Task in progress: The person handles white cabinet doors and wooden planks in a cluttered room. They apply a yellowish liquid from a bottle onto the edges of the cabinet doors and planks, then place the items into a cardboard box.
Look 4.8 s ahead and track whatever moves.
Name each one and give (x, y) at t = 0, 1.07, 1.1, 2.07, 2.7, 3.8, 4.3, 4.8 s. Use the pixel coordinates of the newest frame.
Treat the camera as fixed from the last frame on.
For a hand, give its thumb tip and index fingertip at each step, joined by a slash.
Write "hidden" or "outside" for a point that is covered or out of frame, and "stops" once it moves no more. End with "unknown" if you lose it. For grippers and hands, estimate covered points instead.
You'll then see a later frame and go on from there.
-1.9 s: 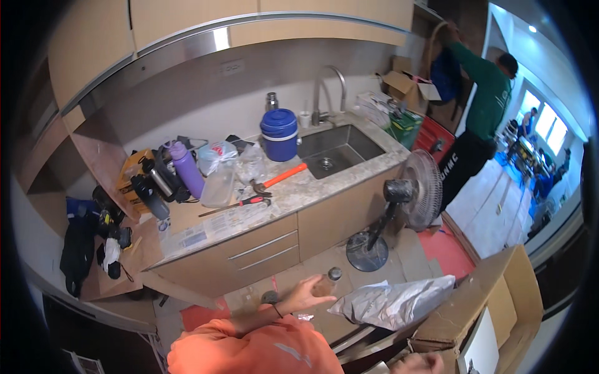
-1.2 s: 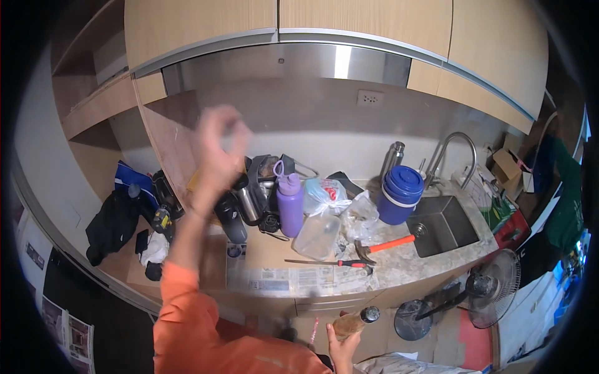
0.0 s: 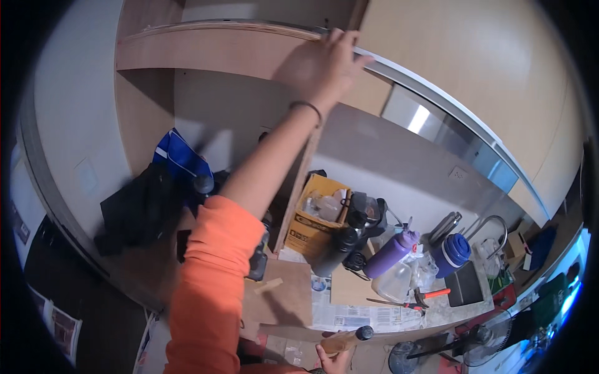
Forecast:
plastic bottle of yellowish liquid with black cap: (343, 341) (324, 312) (323, 312) (335, 350) (373, 367) outside outside outside
left hand: (370, 58)/(358, 36) (363, 68)/(361, 51) (364, 69)/(361, 51) (382, 82)/(397, 58) (422, 287)/(452, 268) outside outside outside
right hand: (315, 348)/(336, 336) (292, 316)/(310, 309) (291, 316)/(309, 309) (306, 347)/(326, 344) (342, 371)/(360, 365) outside outside outside

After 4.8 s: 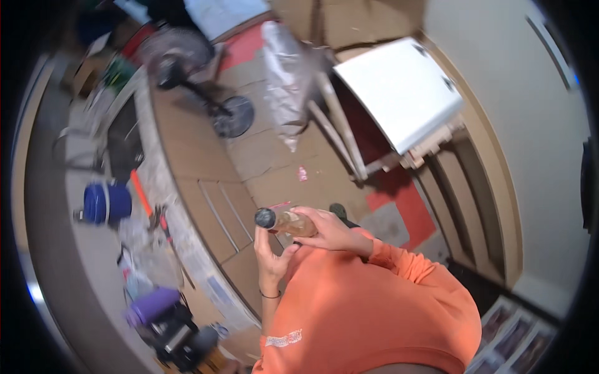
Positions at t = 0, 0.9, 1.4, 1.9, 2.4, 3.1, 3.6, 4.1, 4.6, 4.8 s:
plastic bottle of yellowish liquid with black cap: (287, 223) (381, 205) (435, 183) (429, 172) (429, 168) (454, 169) (457, 156) (457, 147) stops
white and wood cabinet door with two hinges: (400, 93) (400, 93) (404, 95) (400, 95) (406, 89) (414, 110) (410, 115) stops
left hand: (291, 239)/(276, 220) (380, 216)/(391, 186) (367, 117)/(357, 119) (334, 69)/(325, 68) (343, 86)/(343, 89) (368, 131)/(365, 140) (377, 151)/(375, 162) (386, 156)/(378, 154) (384, 106)/(368, 93) (379, 84)/(366, 77)
right hand: (299, 240)/(295, 209) (402, 200)/(386, 192) (447, 179)/(438, 174) (444, 171)/(433, 166) (446, 178)/(435, 171) (471, 175)/(464, 175) (469, 143)/(466, 145) (465, 135)/(464, 135) (466, 151)/(469, 150) (465, 159)/(470, 156)

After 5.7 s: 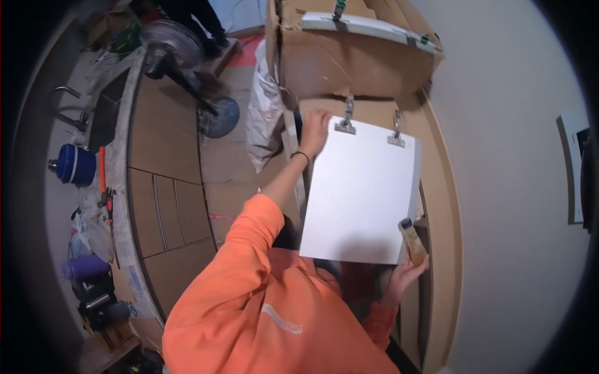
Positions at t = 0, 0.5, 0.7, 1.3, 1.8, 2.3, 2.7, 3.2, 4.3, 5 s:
plastic bottle of yellowish liquid with black cap: (413, 243) (420, 241) (431, 236) (429, 240) (406, 253) (370, 266) (368, 274) (381, 270) (367, 275) (379, 290)
white and wood cabinet door with two hinges: (360, 190) (364, 193) (367, 195) (372, 199) (361, 192) (365, 193) (366, 195) (367, 192) (357, 196) (357, 193)
left hand: (327, 117)/(327, 118) (319, 190)/(312, 179) (324, 204)/(314, 187) (335, 242)/(336, 241) (323, 218)/(319, 218) (297, 153)/(299, 142) (318, 208)/(338, 206) (333, 208)/(352, 207) (313, 214)/(337, 220) (327, 225)/(354, 226)
right hand: (428, 258)/(423, 250) (435, 257)/(429, 247) (445, 249)/(439, 239) (443, 251)/(435, 245) (422, 268)/(414, 256) (391, 277)/(383, 266) (378, 285)/(377, 271) (387, 282)/(384, 266) (379, 292)/(376, 278) (403, 303)/(399, 290)

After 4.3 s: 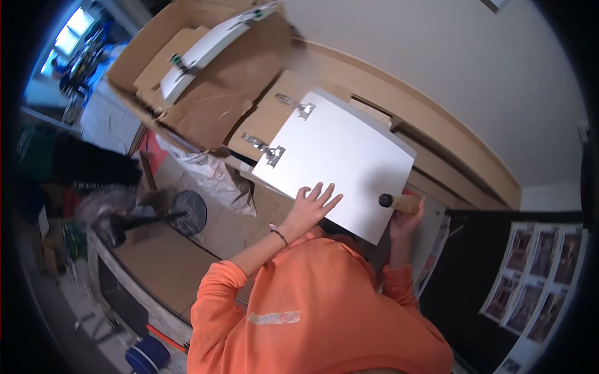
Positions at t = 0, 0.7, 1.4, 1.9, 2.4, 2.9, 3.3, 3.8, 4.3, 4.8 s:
plastic bottle of yellowish liquid with black cap: (401, 202) (419, 206) (458, 144) (470, 116) (489, 129) (419, 9) outside outside outside outside
white and wood cabinet door with two hinges: (335, 163) (332, 168) (375, 111) (386, 103) (372, 95) (359, 79) (337, 76) stops
left hand: (321, 208)/(340, 194) (337, 213)/(355, 194) (379, 99)/(389, 86) (373, 95)/(369, 59) (319, 63)/(292, 46) (342, 55)/(307, 31) (345, 53)/(313, 29) (351, 48)/(318, 30) stops
right hand: (421, 204)/(409, 196) (444, 196)/(432, 190) (471, 154)/(453, 142) (487, 132)/(470, 114) (502, 140)/(490, 123) outside outside outside outside outside

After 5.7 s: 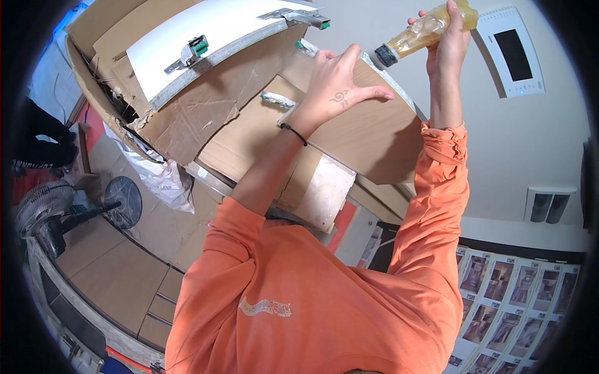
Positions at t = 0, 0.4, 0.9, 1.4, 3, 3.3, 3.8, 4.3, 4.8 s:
plastic bottle of yellowish liquid with black cap: (426, 32) (427, 33) (426, 33) (423, 31) (423, 22) (436, 32) (435, 30) (441, 42) (436, 32)
right hand: (456, 4)/(456, 7) (456, 4)/(457, 7) (449, 7)/(440, 10) (445, 5)/(436, 8) outside outside/(462, 5) (456, 3)/(467, 8) (457, 8)/(470, 13) (466, 2)/(473, 1)

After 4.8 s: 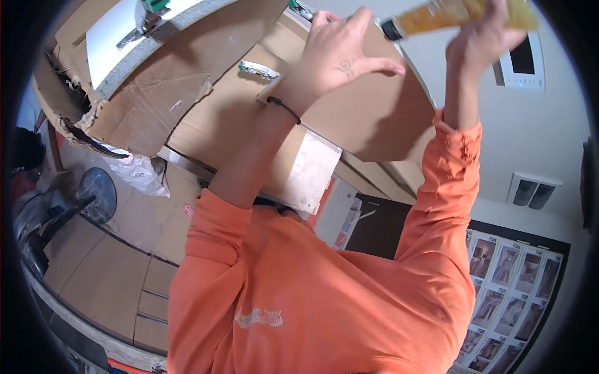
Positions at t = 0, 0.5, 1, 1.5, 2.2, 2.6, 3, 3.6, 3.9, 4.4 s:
plastic bottle of yellowish liquid with black cap: (459, 13) (407, 18) (401, 1) outside outside (434, 47) (434, 96) (434, 96) (435, 99) (432, 101)
white and wood cabinet door with two hinges: (360, 101) (364, 106) (365, 103) (367, 101) (373, 112) (371, 118) (381, 125) (379, 123) (377, 120) (367, 116)
left hand: (399, 77)/(365, 25) (397, 64)/(363, 13) (401, 66)/(370, 6) (402, 64)/(372, 3) (389, 76)/(350, 16) (399, 57)/(339, 11) (421, 68)/outside (410, 43)/outside (402, 42)/outside (373, 28)/(325, 18)

